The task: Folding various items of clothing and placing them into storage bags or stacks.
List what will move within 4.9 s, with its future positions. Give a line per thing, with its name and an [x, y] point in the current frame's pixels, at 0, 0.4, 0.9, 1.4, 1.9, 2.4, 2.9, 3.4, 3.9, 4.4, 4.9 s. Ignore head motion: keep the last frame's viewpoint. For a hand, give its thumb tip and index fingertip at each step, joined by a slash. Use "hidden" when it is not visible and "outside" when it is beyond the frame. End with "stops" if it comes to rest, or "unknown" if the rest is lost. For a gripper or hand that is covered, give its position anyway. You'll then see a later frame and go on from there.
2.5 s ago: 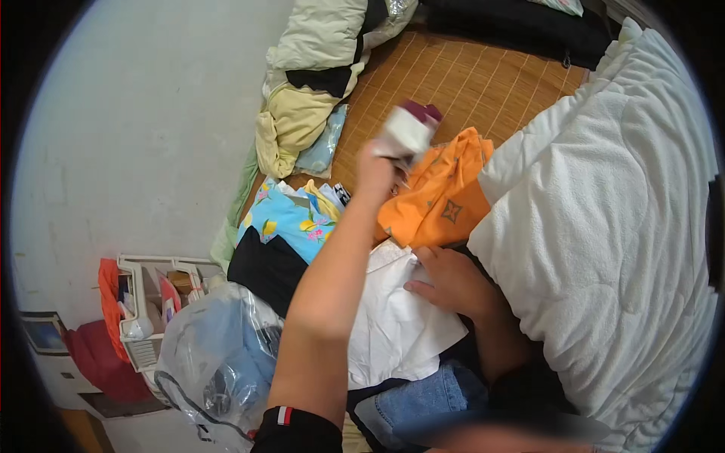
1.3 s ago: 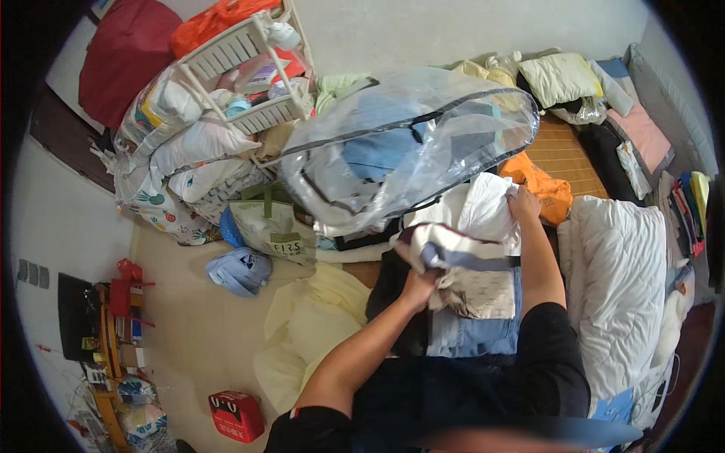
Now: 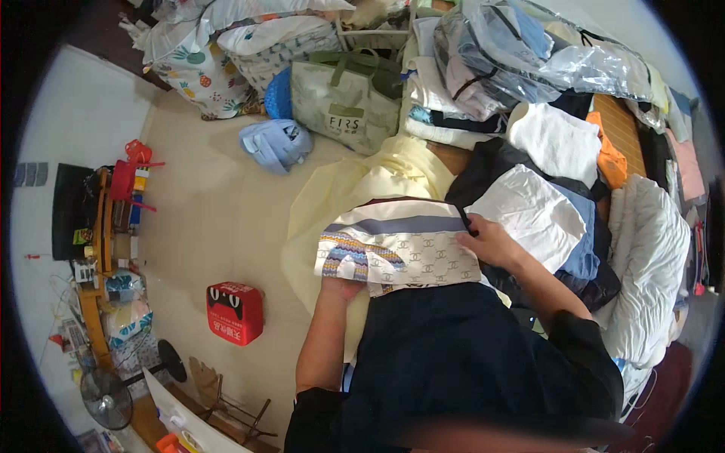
striped patterned cream cloth: [397, 246] [397, 234] [396, 222] [389, 216] [377, 226] [391, 227] [405, 226] [412, 216] [404, 204] [403, 205] [394, 202]
left hand: [338, 240]/[360, 233] [324, 242]/[348, 230] [355, 238]/[358, 227] [324, 217]/[343, 214] [328, 253]/[335, 250] [345, 261]/[334, 251] [380, 253]/[384, 242] [365, 224]/[362, 215] [343, 183]/[332, 180] [391, 248]/[385, 252] [405, 246]/[395, 255]
right hand: [467, 234]/[474, 213] [469, 215]/[463, 192] [388, 263]/[380, 219] [382, 193]/[379, 198] [372, 219]/[373, 213] [445, 270]/[429, 231] [481, 219]/[471, 210] [451, 131]/[444, 140] [447, 117]/[456, 102] [360, 152]/[377, 139] [402, 114]/[406, 115]

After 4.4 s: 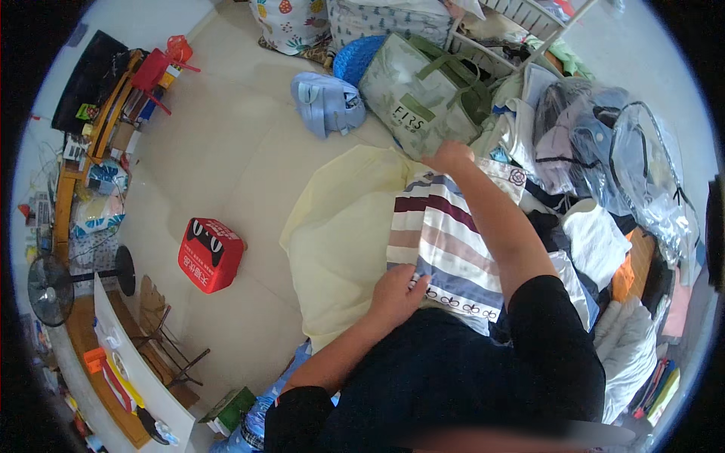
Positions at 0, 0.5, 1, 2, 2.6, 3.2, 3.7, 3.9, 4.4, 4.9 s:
striped patterned cream cloth: [450, 238] [443, 232] [441, 242] [456, 240] [449, 309] [442, 243] [435, 247] [435, 268] [438, 276] [455, 283]
white printed T-shirt: [569, 283] [569, 283] [569, 283] [569, 283] [569, 283] [569, 283] [569, 283] [569, 283] [569, 283] [610, 319]
left hand: [427, 279]/[416, 278] [455, 292]/[439, 295] [397, 269]/[395, 272] [374, 258]/[374, 258] [356, 359]/[355, 358] [406, 205]/[392, 200] [381, 240]/[384, 237] [378, 272]/[383, 259] [408, 266]/[408, 242] [468, 293]/[475, 275]
right hand: [426, 161]/[446, 155] [483, 146]/[485, 148] [417, 163]/[424, 162] [518, 287]/[513, 275] [507, 374]/[498, 367] [495, 233]/[488, 236] [476, 272]/[491, 250] [479, 304]/[490, 277] [565, 307]/[578, 296] [537, 320]/[554, 294]

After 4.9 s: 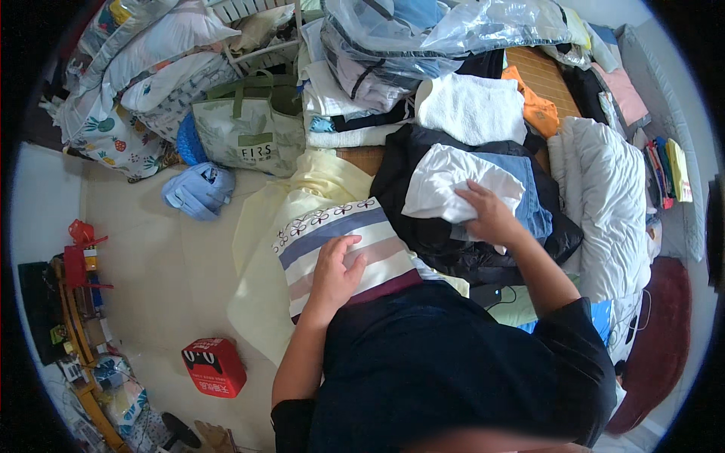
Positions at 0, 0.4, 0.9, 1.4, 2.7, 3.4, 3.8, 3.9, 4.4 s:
striped patterned cream cloth: [346, 258] [281, 249] stops
white printed T-shirt: [459, 185] [418, 169] [346, 234] [355, 212] [336, 264] [273, 367] [93, 215] [89, 219] [165, 123]
left hand: [364, 257]/[357, 238] [371, 239]/[375, 216] [301, 284]/[321, 258] [321, 290]/[316, 270] [312, 267]/[301, 253] [87, 354]/[59, 349] unknown
right hand: [464, 223]/[461, 188] [455, 176]/[443, 178] [377, 179]/[373, 185] [393, 118]/[386, 108] [324, 246]/[314, 240] [351, 23]/outside unknown

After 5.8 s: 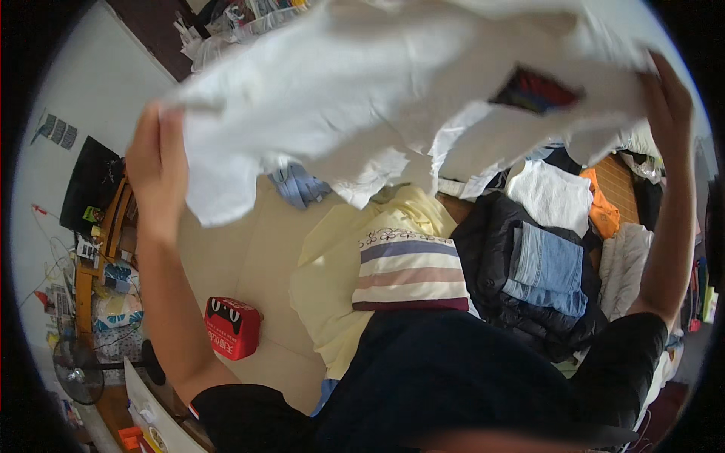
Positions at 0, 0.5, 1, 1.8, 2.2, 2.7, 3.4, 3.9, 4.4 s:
white printed T-shirt: [397, 96] [428, 280] [427, 281] [422, 262] [415, 234] [419, 260] [411, 275] [403, 278] [414, 249]
left hand: [171, 119]/[176, 118] [354, 365]/[348, 361] [341, 297]/[345, 291] [351, 200]/[352, 189] [339, 173]/[339, 155] [394, 263]/[377, 239] [321, 338]/[308, 337] [314, 334]/[313, 324] [421, 316]/[418, 304]
right hand: [647, 78]/[636, 51] [525, 357]/[521, 351] [492, 226]/[489, 228] [482, 178]/[484, 181] [483, 130]/[484, 130] [451, 172]/[450, 149] [374, 202]/[370, 199] [383, 221]/[379, 222] [394, 170]/[389, 167]

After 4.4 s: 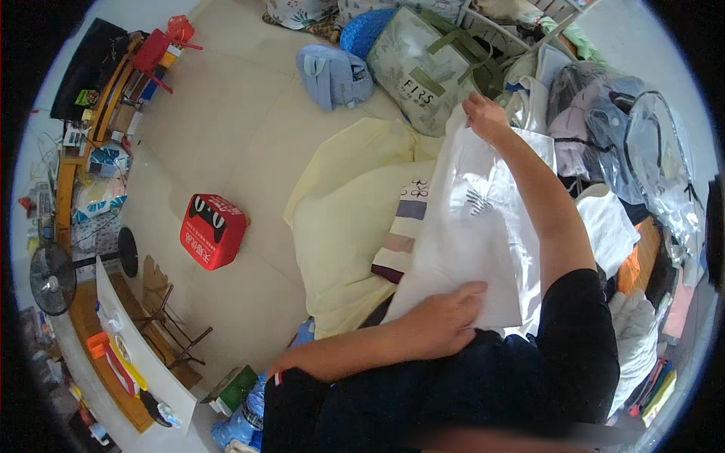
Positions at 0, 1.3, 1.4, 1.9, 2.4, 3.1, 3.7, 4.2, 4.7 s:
white printed T-shirt: [476, 232] [496, 275] [495, 285] [489, 274] [498, 271] [508, 271] [498, 272] [494, 269] [496, 265]
left hand: [461, 326]/[464, 311] [421, 353]/[425, 312] [422, 365]/[432, 336] [393, 368]/[404, 361] [456, 345]/[467, 306] [454, 365]/[466, 344] [444, 335]/[457, 327] [453, 342]/[457, 333] [460, 311]/[476, 283]
right hand: [471, 117]/[466, 110] [491, 278]/[492, 258] [464, 276]/[459, 254] [508, 284]/[509, 266] [502, 336]/[498, 331] [448, 319]/[458, 313] [492, 264]/[493, 252] [468, 258]/[472, 245] [530, 340]/[521, 355]

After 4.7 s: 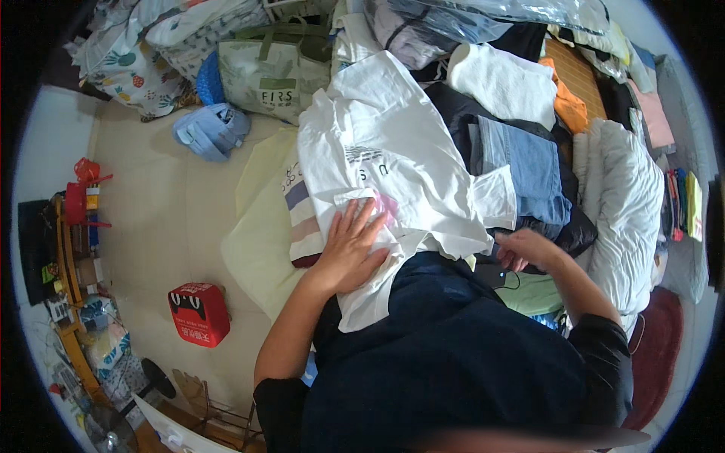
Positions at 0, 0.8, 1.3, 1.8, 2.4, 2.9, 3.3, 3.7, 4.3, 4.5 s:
white printed T-shirt: [385, 187] [406, 193] [409, 195] [363, 197] [363, 201] [363, 189] [370, 177] [365, 168] stops
left hand: [383, 250]/[382, 216] [440, 279]/[445, 263] [437, 271]/[436, 268] [449, 342]/[473, 327] [332, 230]/[315, 214] [382, 201]/[369, 157] [387, 203]/[372, 175] [381, 204]/[367, 187] [388, 195]/[376, 190] [388, 194]/[377, 190]
right hand: [495, 234]/[500, 254] [523, 193]/[505, 187] [527, 159]/[521, 155] [369, 270]/[345, 256] [399, 247]/[392, 211] [412, 118]/[408, 117] [399, 72]/[401, 75] [381, 21]/[392, 29] [367, 26]/[377, 24] [368, 25]/[378, 22]

